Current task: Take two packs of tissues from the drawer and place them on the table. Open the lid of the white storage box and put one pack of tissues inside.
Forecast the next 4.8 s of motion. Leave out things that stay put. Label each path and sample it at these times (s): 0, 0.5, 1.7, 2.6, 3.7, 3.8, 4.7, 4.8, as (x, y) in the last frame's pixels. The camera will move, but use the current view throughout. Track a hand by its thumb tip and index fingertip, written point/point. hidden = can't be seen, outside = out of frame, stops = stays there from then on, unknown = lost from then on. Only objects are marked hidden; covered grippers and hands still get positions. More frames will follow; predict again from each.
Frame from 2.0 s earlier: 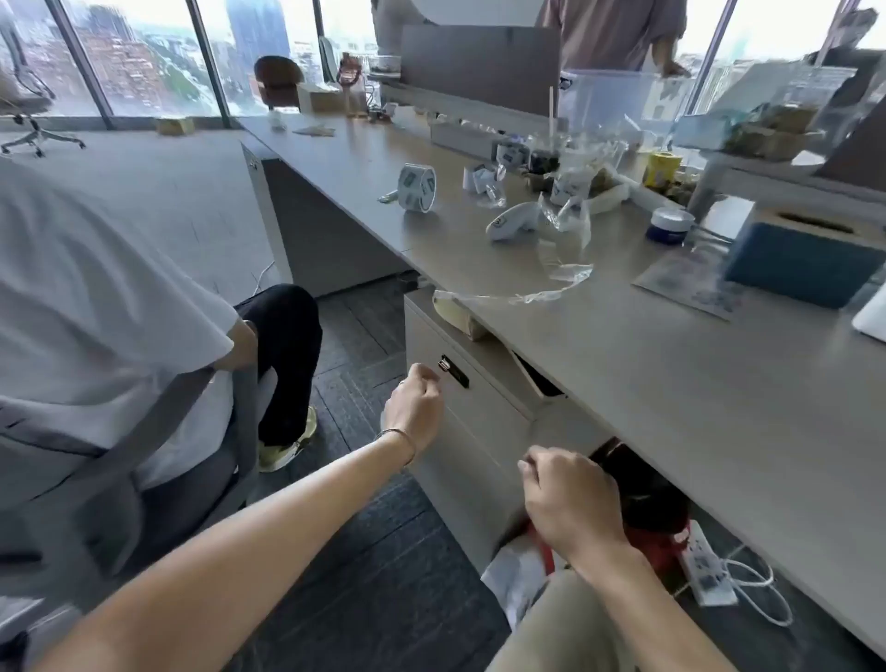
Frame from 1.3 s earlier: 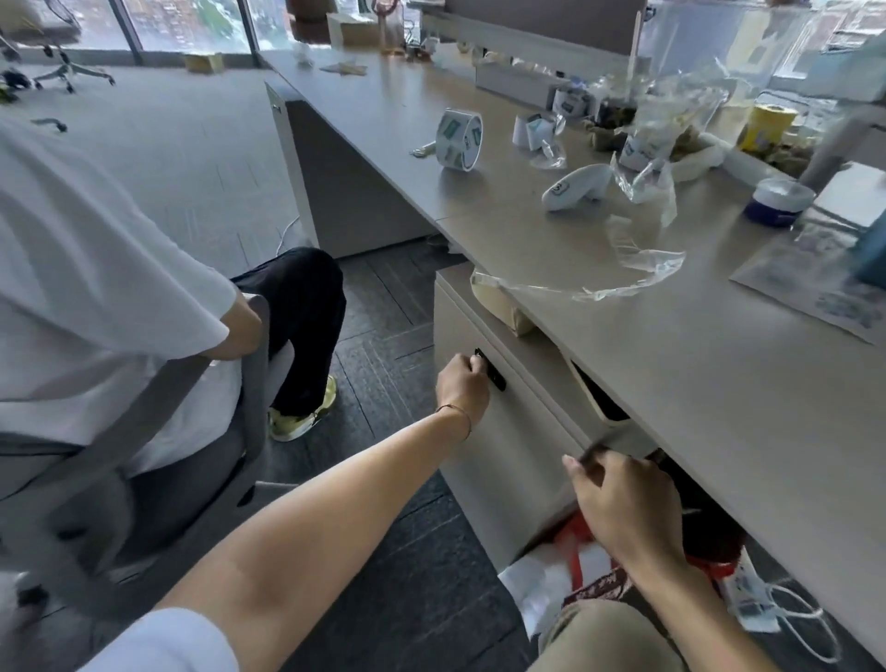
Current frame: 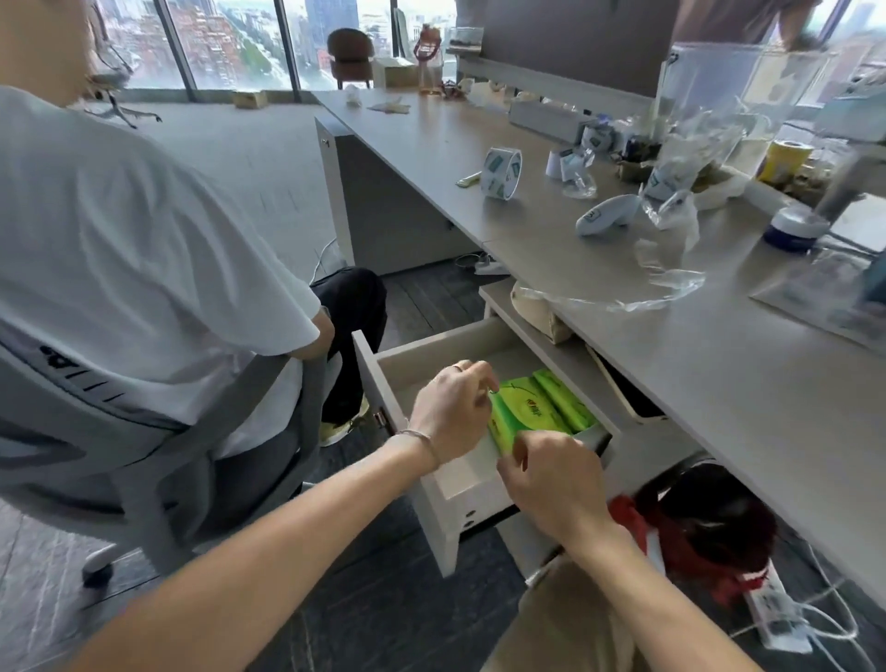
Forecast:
green tissue pack: (526, 413) (499, 425) (452, 445) (495, 377) (836, 361) (848, 366) (853, 352) (853, 352)
green tissue pack: (565, 399) (557, 394) (494, 384) (629, 413) outside outside outside outside
left hand: (476, 394)/(495, 383) (497, 428)/(513, 397) (416, 441)/(463, 404) (491, 425)/(493, 327) outside outside outside outside
right hand: (507, 449)/(521, 472) (519, 403)/(533, 388) (475, 399)/(521, 342) (609, 443)/(645, 323) outside outside outside outside

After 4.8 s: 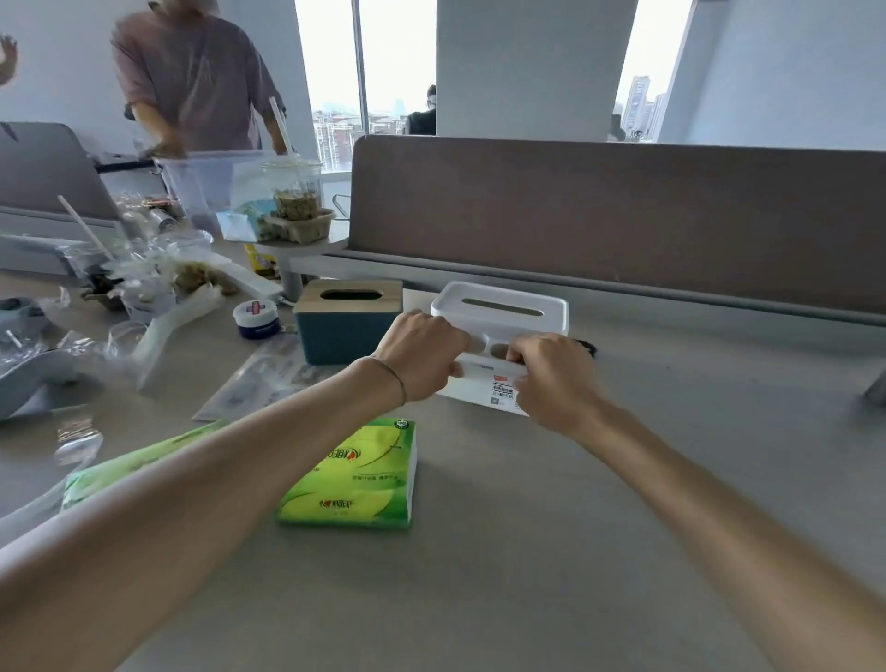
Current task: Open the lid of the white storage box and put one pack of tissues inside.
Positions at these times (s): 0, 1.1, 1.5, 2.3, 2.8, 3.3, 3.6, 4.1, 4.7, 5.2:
green tissue pack: (352, 474) (352, 474) (352, 474) (352, 474) (352, 474) (352, 474) (342, 477) (349, 441) (554, 421) (563, 453)
white storage box: (496, 366) (552, 510) (556, 522) stops
white slotted lid: (498, 316) (575, 484) (574, 494) (429, 364) (365, 378) (359, 386) (366, 410) stops
left hand: (459, 348)/(489, 327) (535, 563)/(537, 536) (541, 566)/(532, 547) (401, 384)/(412, 392) (342, 378)/(338, 391) (341, 399)/(352, 406) (334, 490)/(358, 395) (323, 485)/(355, 374) (523, 456)/(540, 347) (525, 491)/(550, 384)
right hand: (536, 385)/(518, 379) (620, 592)/(584, 538) (598, 585)/(631, 574) (481, 385)/(476, 397) (392, 380)/(395, 390) (378, 401)/(379, 401) (335, 496)/(357, 428) (373, 478)/(359, 389) (579, 458)/(562, 362) (576, 499)/(558, 397)

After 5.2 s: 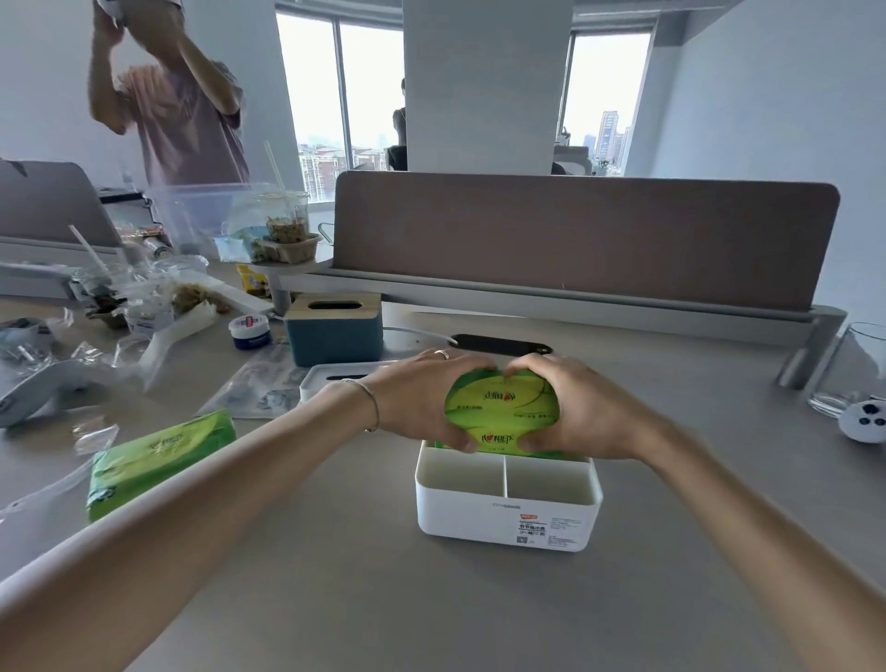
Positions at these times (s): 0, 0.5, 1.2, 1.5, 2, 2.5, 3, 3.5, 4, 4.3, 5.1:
green tissue pack: (503, 412) (494, 420) (494, 420) (494, 420) (494, 420) (494, 420) (494, 420) (494, 420) (494, 420) (509, 414) (713, 336)
white storage box: (508, 485) (508, 485) (508, 485) (508, 485) (508, 485) (508, 485) (508, 485) (508, 485) (508, 485) (503, 479) (689, 401)
white slotted lid: (346, 384) (356, 390) (360, 373) (384, 349) (498, 392) (509, 419) (507, 420) (502, 424) (505, 426) (504, 421) (682, 356)
left hand: (477, 449)/(498, 366) (377, 387)/(385, 376) (332, 389)/(338, 391) (350, 375)/(349, 372) (466, 435)/(471, 430) (506, 477)/(504, 436) (519, 445)/(504, 367) (518, 444)/(509, 372) (526, 444)/(503, 372) (463, 410)/(450, 367) (688, 348)/(643, 314)
right hand: (516, 450)/(502, 374) (423, 390)/(414, 359) (384, 386)/(372, 376) (411, 370)/(405, 369) (545, 454)/(534, 447) (552, 488)/(541, 484) (533, 401)/(528, 378) (513, 404)/(517, 373) (506, 405)/(514, 370) (549, 420)/(568, 378) (723, 358)/(754, 328)

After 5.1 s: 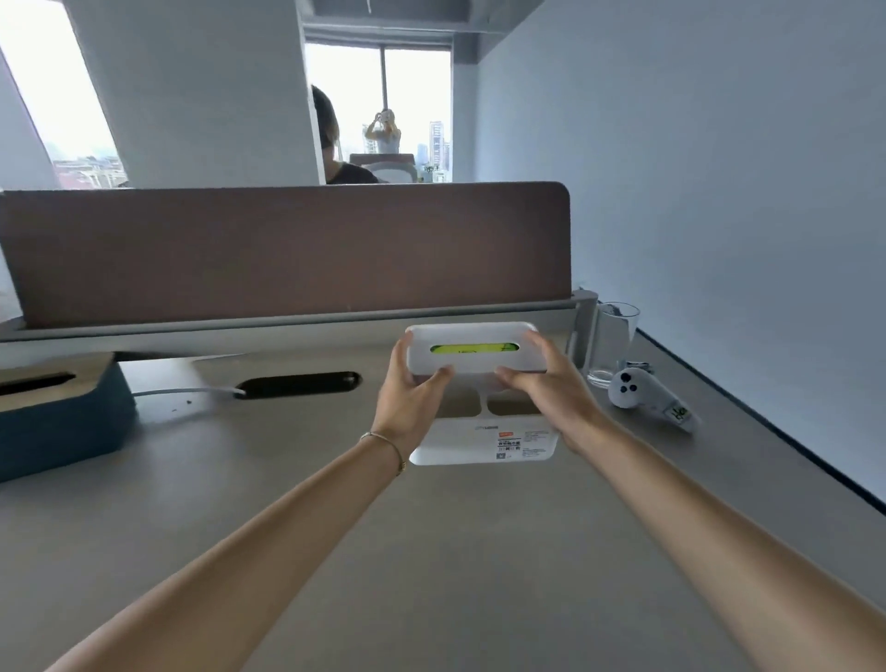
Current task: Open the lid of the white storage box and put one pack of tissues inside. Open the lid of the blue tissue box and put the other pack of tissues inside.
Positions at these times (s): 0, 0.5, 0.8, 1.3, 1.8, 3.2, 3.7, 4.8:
green tissue pack: (475, 348) (513, 342) stops
white storage box: (480, 412) (519, 398) (518, 396) (522, 388) stops
white slotted lid: (476, 362) (511, 358) (512, 356) (519, 351) stops
blue tissue box: (58, 427) (58, 427) (58, 427) (58, 427) (58, 427) (283, 530) (277, 537) (259, 517)
wooden slotted lid: (39, 382) (39, 382) (39, 382) (39, 382) (39, 382) (248, 469) (226, 480) (230, 469)
left hand: (456, 365)/(419, 331) (498, 355)/(462, 330) (494, 354)/(463, 330) (318, 392)/(311, 335) (28, 435)/(24, 376) (288, 531)/(300, 450) (196, 598)/(157, 438) (182, 547)/(133, 384)
right hand: (492, 367)/(519, 327) (535, 355)/(541, 330) (533, 357)/(542, 330) (365, 398)/(362, 348) (98, 432)/(75, 385) (315, 523)/(304, 459) (210, 472)/(253, 511) (256, 446)/(306, 491)

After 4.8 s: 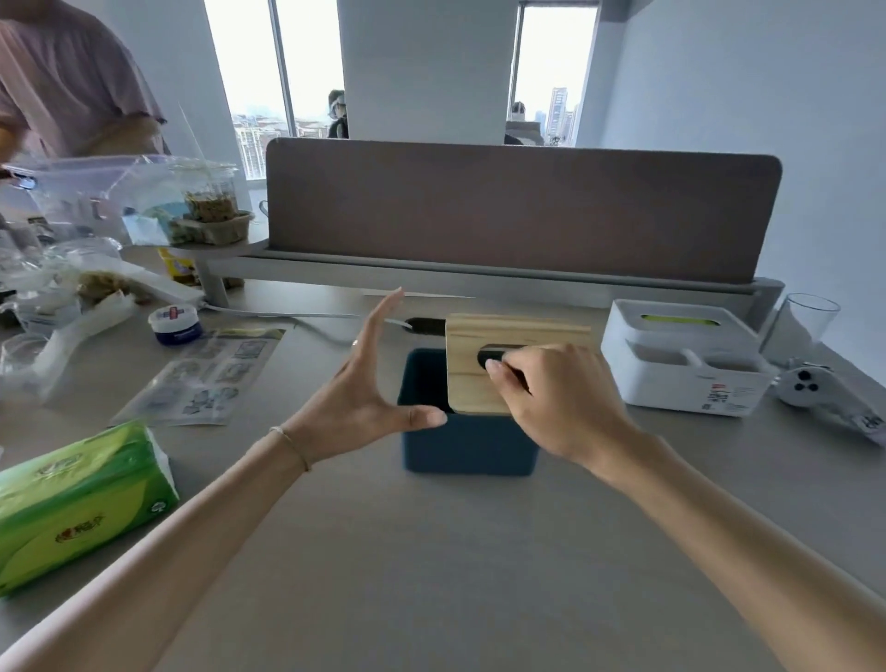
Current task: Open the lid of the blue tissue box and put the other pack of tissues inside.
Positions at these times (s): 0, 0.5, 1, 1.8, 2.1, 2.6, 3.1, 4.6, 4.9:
green tissue pack: (76, 506) (76, 506) (76, 506) (76, 506) (76, 506) (76, 506) (77, 496) (479, 375) (464, 396)
wooden slotted lid: (515, 363) (708, 487) (754, 545) (714, 537) stops
left hand: (448, 418)/(405, 294) (666, 547)/(683, 407) (720, 603)/(711, 481) (534, 372)/(534, 324) (378, 373)/(378, 324) (168, 438)/(162, 384) (107, 528)/(100, 419) (481, 408)/(485, 326) (458, 453)/(479, 359)
right hand: (497, 357)/(535, 400) (671, 473)/(686, 512) (741, 540)/(748, 556) (574, 384)/(560, 356) (416, 372)/(404, 346) (195, 423)/(183, 391) (156, 434)/(145, 405) (497, 397)/(500, 327) (488, 408)/(491, 374)

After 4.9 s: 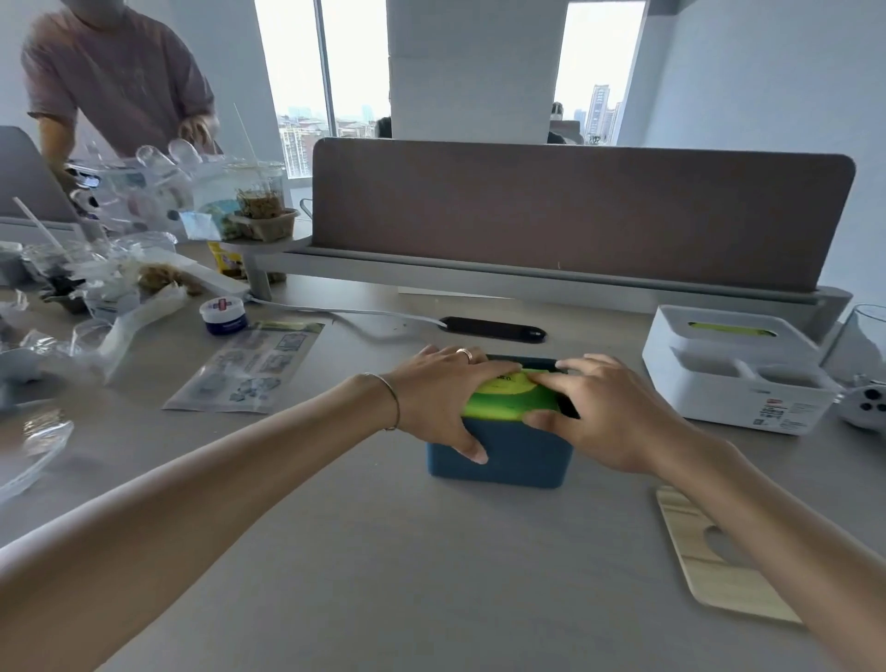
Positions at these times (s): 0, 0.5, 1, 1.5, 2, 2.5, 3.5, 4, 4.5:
green tissue pack: (501, 396) (528, 408) (528, 408) (528, 408) (528, 408) (528, 408) hidden hidden hidden
wooden slotted lid: (741, 551) (741, 551) (817, 584) (825, 562) (687, 452) (522, 395) (505, 385) stops
left hand: (492, 454)/(515, 360) (570, 415)/(576, 374) (737, 617)/(725, 478) (737, 601)/(734, 473) (595, 483)/(614, 371) (467, 431)/(490, 339) (452, 418)/(476, 337) (452, 423)/(467, 345) (440, 384)/(449, 349)
right hand: (525, 410)/(527, 376) (591, 391)/(584, 400) (823, 540)/(788, 529) (802, 569)/(782, 500) (671, 531)/(650, 410) (545, 441)/(517, 350) (531, 431)/(505, 346) (525, 431)/(512, 353) (556, 395)/(553, 359)

